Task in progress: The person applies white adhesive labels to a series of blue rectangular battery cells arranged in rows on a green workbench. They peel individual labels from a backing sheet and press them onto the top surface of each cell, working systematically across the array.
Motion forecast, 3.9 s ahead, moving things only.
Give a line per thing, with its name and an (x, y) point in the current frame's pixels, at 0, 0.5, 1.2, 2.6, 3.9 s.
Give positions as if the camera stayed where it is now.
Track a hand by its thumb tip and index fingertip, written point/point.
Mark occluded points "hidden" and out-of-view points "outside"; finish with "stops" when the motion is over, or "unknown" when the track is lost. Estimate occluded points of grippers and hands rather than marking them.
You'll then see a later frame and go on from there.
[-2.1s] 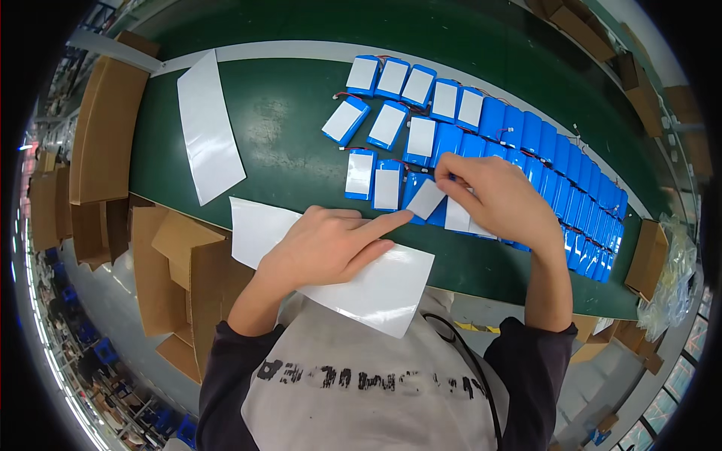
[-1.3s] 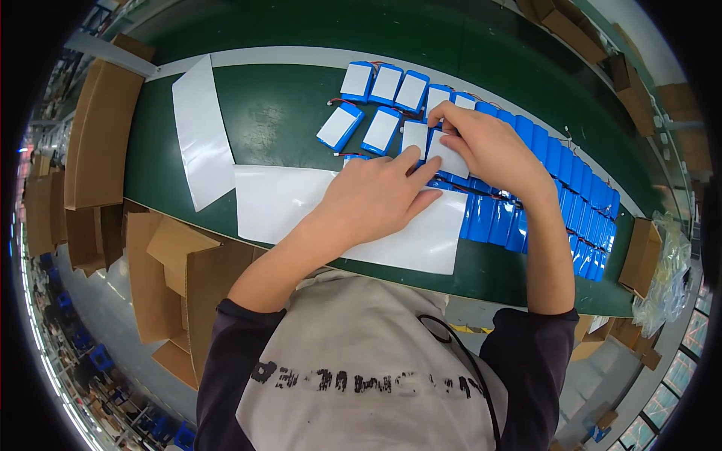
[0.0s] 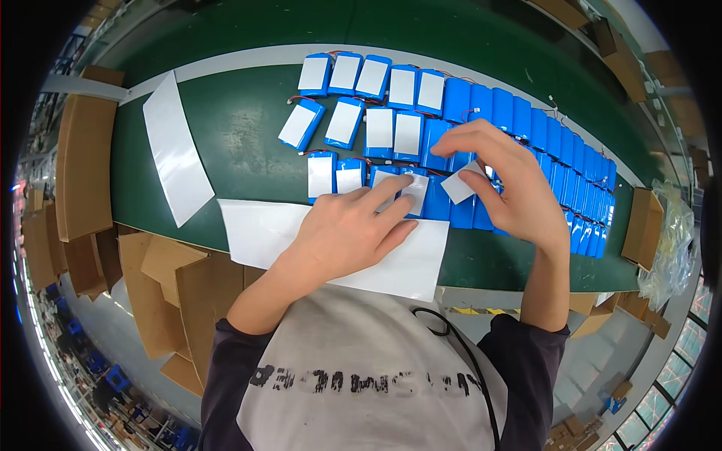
glossy white label backing sheet: (336, 248) (364, 238) (365, 246) (366, 190) (376, 89)
short strip of white labels: (463, 183) (450, 129) (440, 146) (454, 98) hidden
left hand: (403, 224)/(403, 205) (411, 195)/(431, 169) (433, 208)/(432, 164) (439, 157)/(445, 122) (317, 143)/(356, 129)
right hand: (469, 175)/(443, 150) (454, 147)/(465, 91) (443, 130)/(423, 106) (456, 92)/(451, 83) (413, 151)/(401, 147)

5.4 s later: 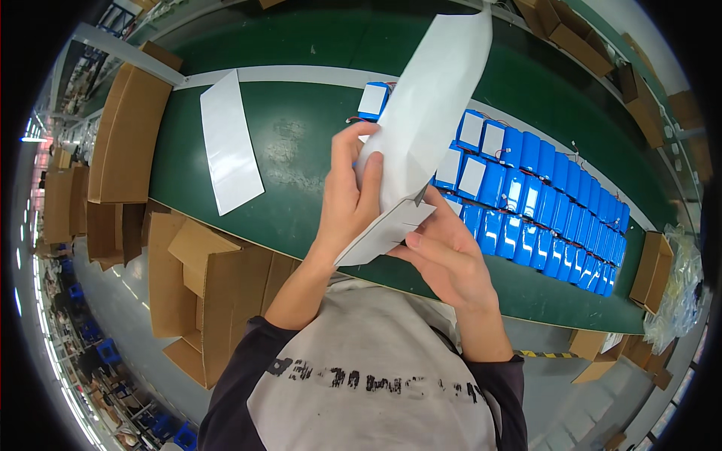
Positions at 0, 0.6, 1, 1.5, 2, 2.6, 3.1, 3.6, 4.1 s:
glossy white label backing sheet: (423, 124) (317, 113) (312, 139) stops
short strip of white labels: (389, 231) (462, 221) (494, 240) (496, 241) (514, 174) (525, 178) (532, 157) (519, 177) hidden
left hand: (377, 156)/(370, 127) (278, 131)/(265, 109) (393, 204)/(407, 186) (442, 258)/(459, 235) (462, 223)/(475, 197) (481, 213)/(489, 192) (484, 213)/(498, 188) (473, 226)/(489, 213) (472, 225)/(488, 210)
right hand: (406, 240)/(400, 177) (493, 204)/(487, 191) (489, 218)/(493, 214) (497, 215)/(500, 202) (515, 160)/(509, 142) (524, 159)/(519, 138) (527, 134)/(524, 121) (499, 180)/(510, 170) (505, 192)/(512, 190)

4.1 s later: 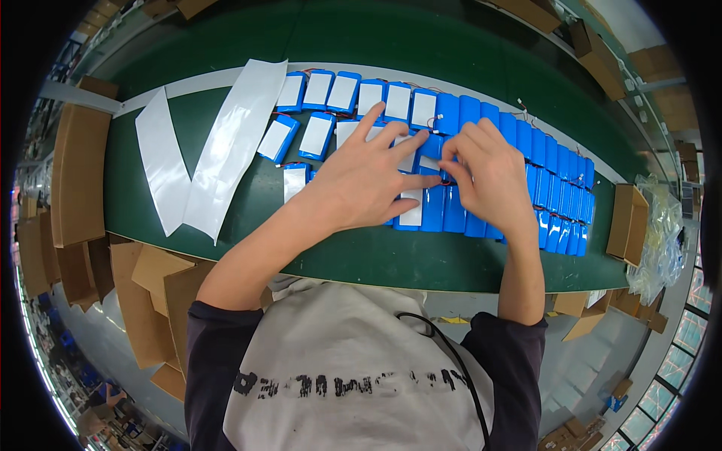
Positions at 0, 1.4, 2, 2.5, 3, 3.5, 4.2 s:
short strip of white labels: hidden (467, 120) (481, 109) (494, 99) (494, 94) (521, 102) hidden
left hand: (416, 203)/(432, 184) (431, 179)/(440, 156) (437, 140)/(442, 120) (478, 119)/(473, 108) (467, 115)/(460, 101) (453, 111)/(440, 81) (468, 157)/(485, 118)
right hand: (447, 162)/(453, 159) (465, 106)/(454, 86) (490, 89)/(479, 59) (504, 98)/(511, 76) (515, 100)/(522, 90) (535, 99)/(535, 94) (466, 118)/(445, 86)

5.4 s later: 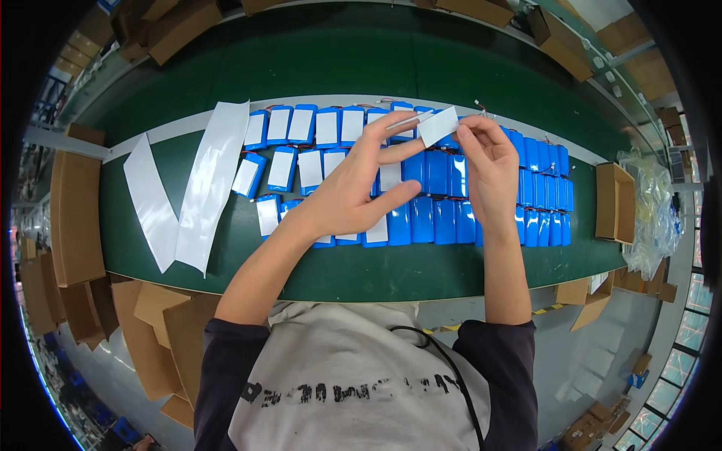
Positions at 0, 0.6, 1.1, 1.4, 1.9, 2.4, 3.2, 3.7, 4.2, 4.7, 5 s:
glossy white label backing sheet: (210, 183) (210, 183) (210, 183) (210, 183) (210, 183) (218, 178) (204, 171) (287, 184) (230, 189) (48, 229) hidden
short strip of white labels: (438, 125) (423, 168) (418, 170) hidden hidden hidden hidden hidden hidden hidden hidden
left hand: (415, 191)/(411, 118) (386, 180)/(392, 133) (407, 208)/(420, 170) (375, 197)/(384, 171) (318, 220)/(318, 208) (211, 199)/(206, 196) (191, 229)/(190, 219) (230, 246)/(236, 236) (207, 253)/(203, 236) (55, 264)/(53, 249) (79, 218)/(76, 213)
right hand: (460, 131)/(458, 118) (439, 153)/(433, 147) (430, 152)/(428, 146) (414, 178)/(417, 172) (339, 234)/(346, 236) (287, 246)/(281, 235) (313, 244)/(310, 241) (315, 195)/(309, 171) (336, 193)/(327, 176) (354, 195)/(344, 187) (365, 194)/(354, 195)

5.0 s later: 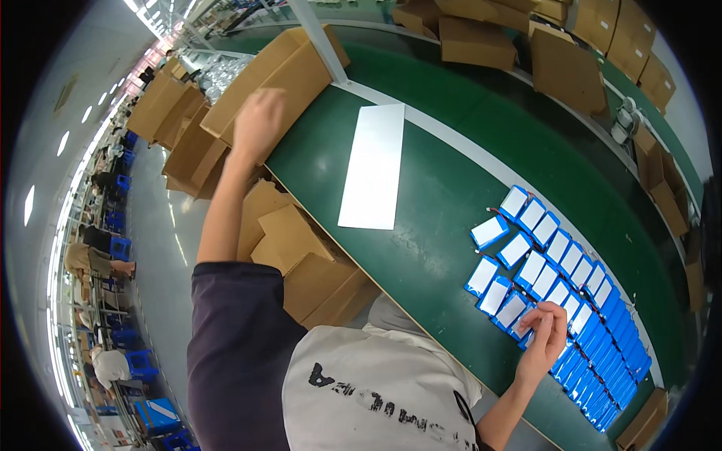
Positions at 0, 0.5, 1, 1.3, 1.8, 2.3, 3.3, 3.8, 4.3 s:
white adhesive label sheet: (373, 167) (402, 219) (499, 225) (533, 263) (496, 249) (488, 237) (473, 198) (414, 183) (496, 380)
short strip of white labels: hidden hidden hidden hidden hidden (460, 307) (464, 307) (560, 356) (548, 356)
left hand: (285, 101)/(283, 95) (368, 270)/(385, 230) (422, 303)/(429, 271) (474, 265)/(482, 272) (435, 238)/(460, 243) (451, 236)/(472, 240) (437, 214)/(435, 192) (388, 177)/(448, 198) (490, 357)/(487, 351)
right hand: (548, 312)/(539, 306) (508, 334)/(502, 333) (487, 308)/(505, 270) (524, 297)/(528, 273) (480, 288)/(490, 290) (449, 316)/(471, 297) (473, 306)/(481, 295) (573, 347)/(571, 347) (560, 346)/(560, 346)

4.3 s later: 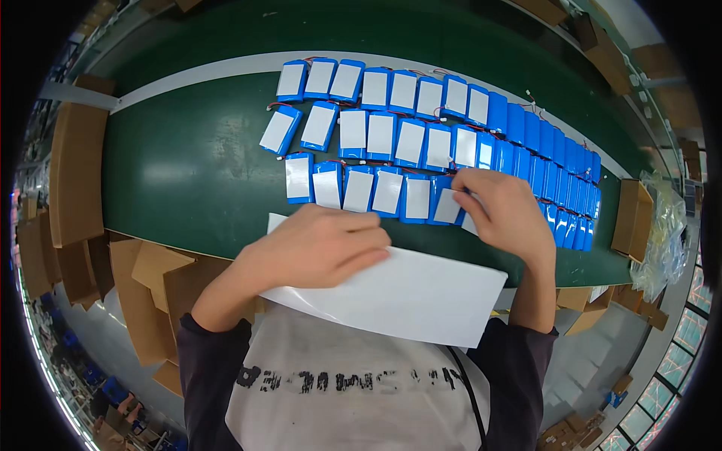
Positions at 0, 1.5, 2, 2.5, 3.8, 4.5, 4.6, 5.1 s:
white adhesive label sheet: (384, 288) (417, 258) (431, 247) (461, 189) (368, 175) (216, 89) (250, 93) (345, 138)
short strip of white labels: (456, 211) (512, 165) (489, 158) hidden (504, 109) stops
left hand: (376, 255)/(371, 249) (443, 234)/(454, 217) (452, 218)/(465, 184) (399, 154)/(371, 168) (321, 125)/(308, 140) (275, 106)/(290, 105) (310, 117)/(333, 110) (287, 129)/(313, 134)
right hand: (462, 193)/(464, 192) (521, 171)/(523, 145) (485, 148)/(478, 128) (588, 151)/(584, 144) (507, 100)/(506, 96) (423, 175)/(435, 128) (355, 199)/(377, 119) (380, 176)/(361, 168)

